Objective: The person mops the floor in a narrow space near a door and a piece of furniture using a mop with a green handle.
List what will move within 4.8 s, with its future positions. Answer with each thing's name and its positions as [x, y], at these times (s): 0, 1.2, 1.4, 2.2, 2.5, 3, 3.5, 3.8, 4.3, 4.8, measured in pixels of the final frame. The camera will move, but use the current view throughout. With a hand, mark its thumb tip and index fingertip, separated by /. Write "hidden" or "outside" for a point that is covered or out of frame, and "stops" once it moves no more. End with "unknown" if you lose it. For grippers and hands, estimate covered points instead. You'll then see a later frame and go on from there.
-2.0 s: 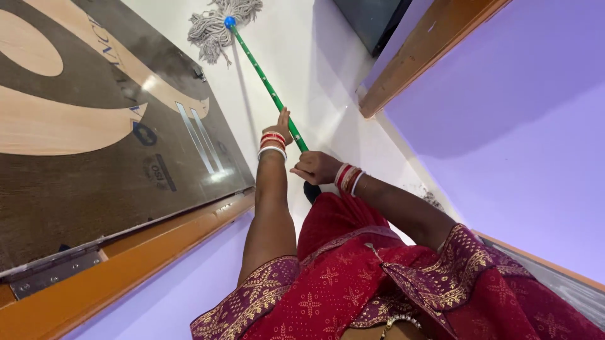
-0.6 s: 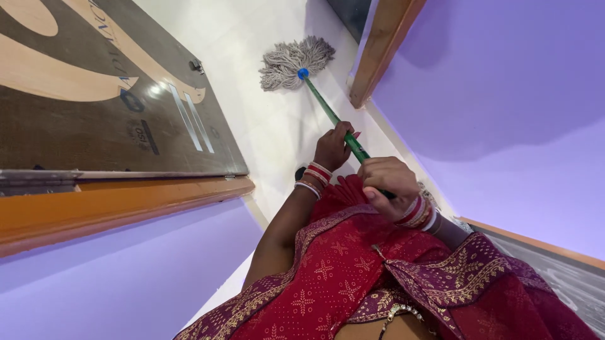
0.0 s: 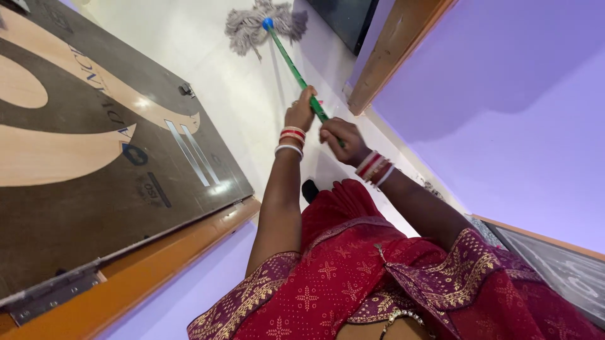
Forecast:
string mop with green handle: [288, 60] [279, 170] [278, 170] [269, 109] [245, 88] [243, 60] [311, 44] [309, 53] [277, 104] [264, 138]
left hand: [314, 102]/[313, 95] [323, 188]/[312, 186] [319, 179]/[309, 174] [300, 128]/[295, 118] [282, 119]/[262, 105] [290, 96]/[267, 78] [316, 84]/[313, 73] [317, 96]/[311, 86] [299, 146]/[292, 135] [277, 173]/[280, 153]
right hand: [325, 133]/[324, 136] [332, 276]/[334, 275] [330, 274]/[332, 273] [304, 179]/[305, 182] [286, 166]/[285, 166] [301, 118]/[293, 116] [300, 117]/[293, 112] [299, 137]/[292, 135] [306, 213]/[298, 214] [321, 221]/[318, 224]

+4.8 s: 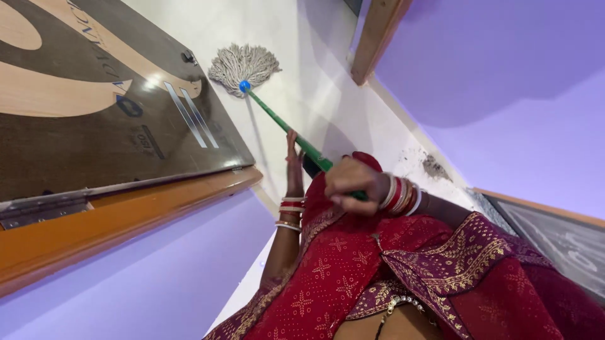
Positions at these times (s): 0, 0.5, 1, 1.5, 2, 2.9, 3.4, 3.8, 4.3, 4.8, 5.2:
string mop with green handle: [273, 116] [341, 71] [316, 95] [284, 134] [268, 76] [206, 9] outside outside outside outside outside
left hand: [292, 152]/[293, 131] [339, 104]/[354, 100] [326, 117]/[336, 128] [308, 147]/[313, 130] [287, 99]/[278, 80] [229, 72]/[242, 58] [236, 55]/[245, 46] [257, 71]/[275, 58] [266, 98]/[262, 89] [254, 88]/[241, 78] [257, 66]/[248, 46]
right hand: [343, 202]/[340, 205] [355, 170]/[352, 170] [351, 198]/[346, 199] [370, 202]/[364, 207] [324, 141]/[324, 141] [244, 66]/[239, 66] [261, 81]/[257, 80] [276, 106]/[279, 103] [258, 22]/[258, 22] [229, 50]/[234, 51] [254, 29]/[259, 31]

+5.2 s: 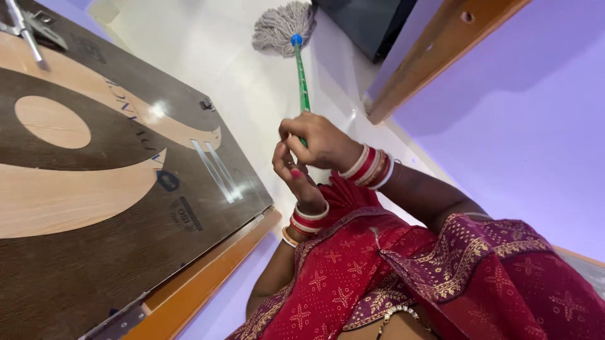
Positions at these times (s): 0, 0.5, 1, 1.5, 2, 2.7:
string mop with green handle: [302, 76] [297, 42] [290, 26] [329, 133] [358, 204] [459, 192]
left hand: [292, 171]/[280, 147] [316, 129]/[307, 110] [302, 80]/[295, 55] [369, 150]/[368, 136] [418, 208]/[418, 179] [488, 220]/[507, 190]
right hand: [291, 143]/[295, 143] [306, 117]/[302, 109] [311, 73]/[297, 66] [421, 158]/[401, 155] [560, 184]/[519, 196] outside

